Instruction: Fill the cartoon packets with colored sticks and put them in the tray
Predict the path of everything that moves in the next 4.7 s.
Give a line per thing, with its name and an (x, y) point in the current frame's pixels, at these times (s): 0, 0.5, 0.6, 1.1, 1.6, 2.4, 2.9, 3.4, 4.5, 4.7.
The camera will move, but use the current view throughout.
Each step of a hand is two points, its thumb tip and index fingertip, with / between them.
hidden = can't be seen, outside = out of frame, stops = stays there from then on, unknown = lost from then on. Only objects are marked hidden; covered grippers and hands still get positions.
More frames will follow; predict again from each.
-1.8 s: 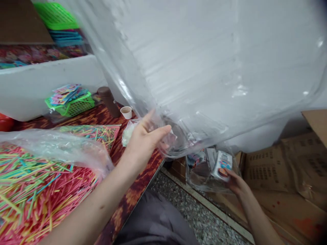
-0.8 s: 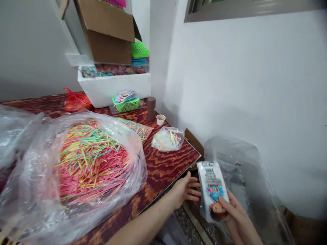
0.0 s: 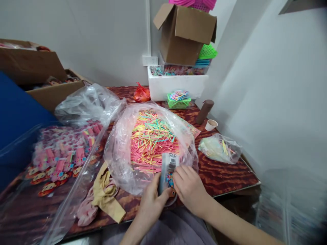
stack of empty cartoon packets: (169, 175) (155, 179) (153, 180) (141, 184) (121, 199) (121, 199) (138, 185) (139, 182) stops
yellow cloth: (106, 193) (106, 193) (106, 193) (106, 193) (106, 193) (109, 198) (98, 185) (101, 192) stops
pink cloth: (87, 210) (87, 210) (87, 210) (87, 210) (80, 204) (86, 203) (82, 217) stops
right hand: (175, 179)/(174, 184) (229, 143)/(227, 144) (230, 147)/(229, 147) (212, 144)/(216, 136) (124, 179)/(119, 176) (98, 198)/(99, 200) (154, 170)/(152, 164) (152, 176)/(148, 171) (177, 154)/(174, 156) (177, 156)/(175, 157)

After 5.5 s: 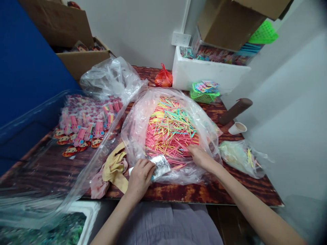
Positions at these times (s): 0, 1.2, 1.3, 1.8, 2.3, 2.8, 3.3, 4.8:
cartoon packet: hidden (158, 170) (161, 171) (153, 171) (153, 171) (155, 172) (156, 173) (145, 177)
bunch of pink sticks: (189, 150) (184, 162) (186, 163) (178, 163) (176, 164) (177, 164) (175, 148) (146, 170)
left hand: (155, 167)/(156, 168) (172, 169)/(175, 171) (162, 165)/(163, 167) (149, 163)/(151, 162) (151, 163)/(153, 164) (154, 166)/(156, 168) (158, 166)/(160, 168) (144, 167)/(144, 163)
right hand: (193, 154)/(187, 156) (182, 162)/(179, 163) (184, 162)/(179, 163) (177, 163)/(171, 164) (173, 163)/(168, 165) (174, 165)/(169, 165) (178, 142)/(171, 145) (161, 185)/(157, 187)

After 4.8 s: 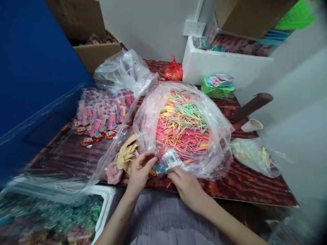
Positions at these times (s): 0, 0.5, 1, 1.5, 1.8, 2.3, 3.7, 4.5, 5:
cartoon packet: (159, 167) (166, 171) (163, 171) (143, 147) (141, 141) (140, 141) (140, 146) stops
bunch of pink sticks: (159, 161) (170, 164) (166, 164) (145, 144) (143, 139) stops
single pink stick: (170, 184) (202, 147) (167, 159) hidden hidden hidden hidden hidden hidden
bunch of green sticks: hidden hidden hidden hidden hidden (186, 99) (196, 157) (192, 157) (199, 148)
left hand: (158, 158)/(157, 154) (165, 167)/(166, 165) (164, 166)/(164, 163) (144, 143)/(144, 138) (142, 138)/(141, 134) (143, 140)/(139, 133) (182, 160)/(184, 148) (161, 152)/(162, 154) (167, 156)/(169, 157)
right hand: (172, 176)/(168, 178) (198, 153)/(202, 141) (174, 155)/(172, 154) (183, 128)/(179, 127) (183, 112)/(185, 109) (187, 102)/(185, 103) (191, 157)/(187, 157) (188, 157)/(184, 157) (194, 147)/(191, 147)

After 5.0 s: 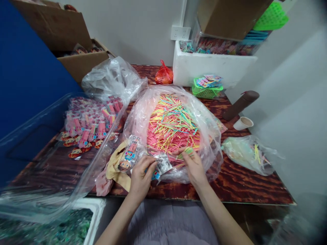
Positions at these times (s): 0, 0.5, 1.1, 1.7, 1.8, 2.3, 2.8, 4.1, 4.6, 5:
cartoon packet: (155, 170) (156, 173) (147, 168) (131, 152) (132, 151) (131, 152) (127, 157) stops
bunch of green sticks: (186, 152) (171, 152) (149, 163) (134, 149) (134, 149) (133, 149) stops
bunch of green sticks: hidden hidden hidden hidden (177, 114) (189, 109) (177, 151) (182, 148) (181, 154) (181, 159)
left hand: (156, 162)/(158, 163) (158, 164)/(160, 166) (143, 161)/(144, 157) (131, 147)/(132, 145) (131, 147)/(132, 145) (130, 148)/(127, 140) (170, 153)/(168, 140) unknown
right hand: (182, 151)/(179, 151) (168, 150)/(165, 150) (160, 147)/(154, 144) (171, 123)/(167, 123) (171, 120)/(168, 121) (184, 111)/(183, 116) (173, 153)/(173, 157) (179, 149)/(178, 149) (179, 157)/(174, 155) (177, 159)/(174, 161)

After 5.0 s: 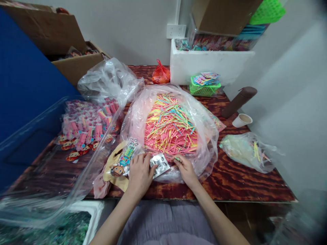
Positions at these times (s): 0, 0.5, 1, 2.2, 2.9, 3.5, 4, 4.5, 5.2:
cartoon packet: hidden (148, 169) (134, 163) (143, 172) (154, 172) (150, 167) (148, 164) (148, 164) (137, 165)
bunch of green sticks: (178, 159) (178, 160) (178, 160) (175, 154) (164, 140) (149, 156) (150, 150) (150, 151) (138, 155)
left hand: (155, 163)/(153, 155) (148, 159)/(148, 162) (133, 150)/(133, 152) (146, 159)/(147, 160) (154, 161)/(156, 168) (148, 160)/(152, 157) (150, 156)/(153, 154) (147, 157)/(151, 155) (134, 156)/(136, 152)
right hand: (174, 159)/(171, 161) (174, 160)/(170, 161) (174, 160)/(170, 161) (178, 154)/(174, 156) (161, 135)/(160, 137) (151, 150)/(149, 140) (151, 143)/(148, 143) (152, 136)/(143, 139) (163, 150)/(159, 151)

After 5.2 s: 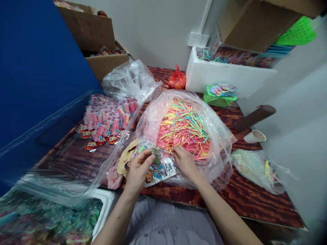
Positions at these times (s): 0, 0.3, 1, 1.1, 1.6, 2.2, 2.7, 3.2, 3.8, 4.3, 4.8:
stack of empty cartoon packets: (161, 171) (161, 171) (161, 171) (161, 171) (161, 171) (161, 171) (164, 172) (160, 171) (158, 175) stops
cartoon packet: (156, 164) (154, 166) (158, 172) (158, 172) (157, 175) (155, 178) (140, 173) (140, 156) (142, 145) (139, 150) (139, 150)
bunch of green sticks: (157, 155) (156, 157) (160, 163) (161, 164) (159, 167) (156, 172) (141, 167) (143, 149) (143, 141) (140, 145) (140, 145)
single green stick: (173, 151) (179, 144) (170, 155) (169, 154) (156, 154) hidden hidden hidden hidden hidden hidden
left hand: (154, 156)/(155, 152) (156, 159)/(157, 157) (159, 162)/(161, 161) (161, 164)/(162, 163) (158, 167)/(160, 166) (153, 170)/(154, 168) (143, 161)/(141, 160) (141, 138)/(139, 146) (147, 143)/(144, 136) (165, 178)/(164, 167) (165, 177)/(163, 166)
right hand: (176, 153)/(172, 154) (180, 150)/(177, 137) (168, 153)/(168, 153) (167, 152)/(167, 147) (164, 155)/(161, 148) (158, 161)/(158, 166) (164, 176)/(161, 164) (175, 169)/(176, 159) (181, 166)/(178, 166) (174, 161)/(171, 158) (172, 160)/(169, 158)

